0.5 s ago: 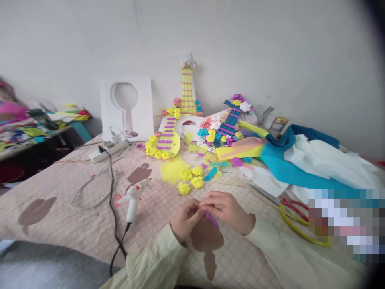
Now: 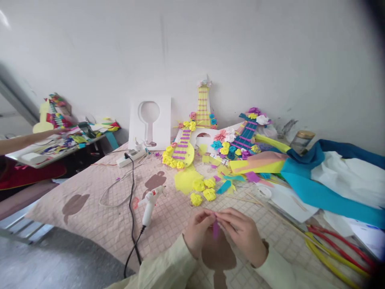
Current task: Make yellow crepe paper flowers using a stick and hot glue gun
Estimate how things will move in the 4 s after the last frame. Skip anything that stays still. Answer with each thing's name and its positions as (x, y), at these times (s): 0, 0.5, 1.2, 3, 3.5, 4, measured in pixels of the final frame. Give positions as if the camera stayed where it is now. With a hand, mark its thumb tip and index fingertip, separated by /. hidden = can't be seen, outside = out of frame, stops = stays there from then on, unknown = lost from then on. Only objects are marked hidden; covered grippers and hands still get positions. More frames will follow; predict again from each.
folded purple crepe paper strip: (215, 228) (224, 219) (219, 264) hidden hidden hidden
left hand: (216, 215)/(215, 219) (218, 217)/(225, 211) (208, 262)/(232, 252) (200, 148)/(199, 146) (159, 139)/(158, 137) (205, 150)/(204, 147)
right hand: (221, 220)/(213, 218) (228, 218)/(226, 231) (229, 236)/(227, 245) (240, 208)/(238, 220) (236, 211)/(237, 223) (238, 210)/(236, 221)

